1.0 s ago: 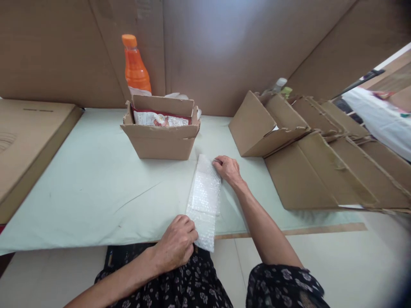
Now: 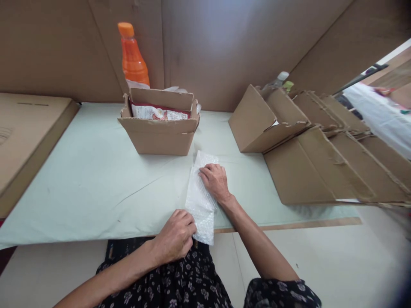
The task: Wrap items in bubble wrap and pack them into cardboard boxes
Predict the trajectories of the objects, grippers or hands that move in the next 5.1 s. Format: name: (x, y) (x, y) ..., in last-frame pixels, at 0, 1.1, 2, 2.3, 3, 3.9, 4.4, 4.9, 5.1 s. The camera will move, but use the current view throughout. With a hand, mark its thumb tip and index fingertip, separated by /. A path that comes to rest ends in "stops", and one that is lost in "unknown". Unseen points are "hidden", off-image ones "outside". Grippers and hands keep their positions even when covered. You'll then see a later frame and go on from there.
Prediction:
bubble wrap sheet: (202, 198) (202, 190) (204, 179) (202, 182) (198, 188) (182, 209) (177, 189) (198, 83) (163, 103)
left hand: (188, 234)/(192, 238) (191, 224)/(198, 229) (189, 204)/(200, 202) (190, 198)/(197, 193) (188, 196)/(192, 187) (182, 211)/(185, 198) (178, 193)/(181, 182) (143, 135)/(135, 103) (140, 131)/(150, 124)
right hand: (200, 172)/(199, 171) (214, 207)/(207, 201) (209, 208)/(205, 199) (211, 206)/(207, 196) (205, 208)/(203, 198) (187, 205)/(190, 191) (184, 196)/(182, 185) (194, 92)/(195, 93) (170, 102)/(172, 104)

